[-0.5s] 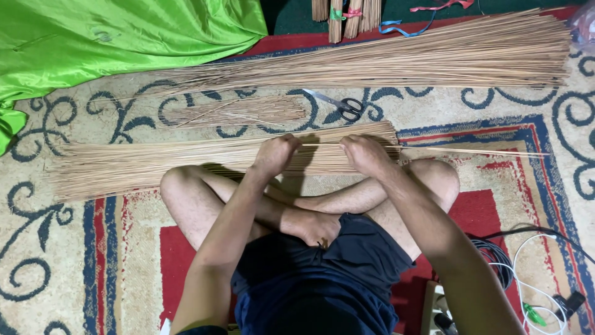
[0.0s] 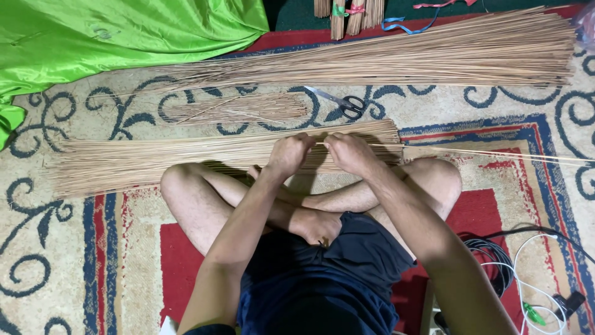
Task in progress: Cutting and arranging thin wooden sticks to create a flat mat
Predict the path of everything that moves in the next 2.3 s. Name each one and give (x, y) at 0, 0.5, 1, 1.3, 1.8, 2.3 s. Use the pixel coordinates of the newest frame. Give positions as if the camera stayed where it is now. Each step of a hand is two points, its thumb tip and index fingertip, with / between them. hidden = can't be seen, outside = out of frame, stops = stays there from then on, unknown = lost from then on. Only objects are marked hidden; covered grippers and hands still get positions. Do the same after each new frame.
small bunch of long thin wooden sticks: (451, 151) (444, 142) (448, 145) (445, 149) (435, 155) (424, 159)
left hand: (310, 150)/(311, 148) (291, 148)/(292, 147) (310, 147)/(309, 147) (295, 152)/(294, 151) (288, 149)/(289, 147) (286, 150)/(284, 139)
right hand: (332, 149)/(331, 149) (367, 144)/(364, 143) (338, 145)/(334, 144) (354, 150)/(350, 148) (309, 151)/(304, 152) (305, 152)/(304, 156)

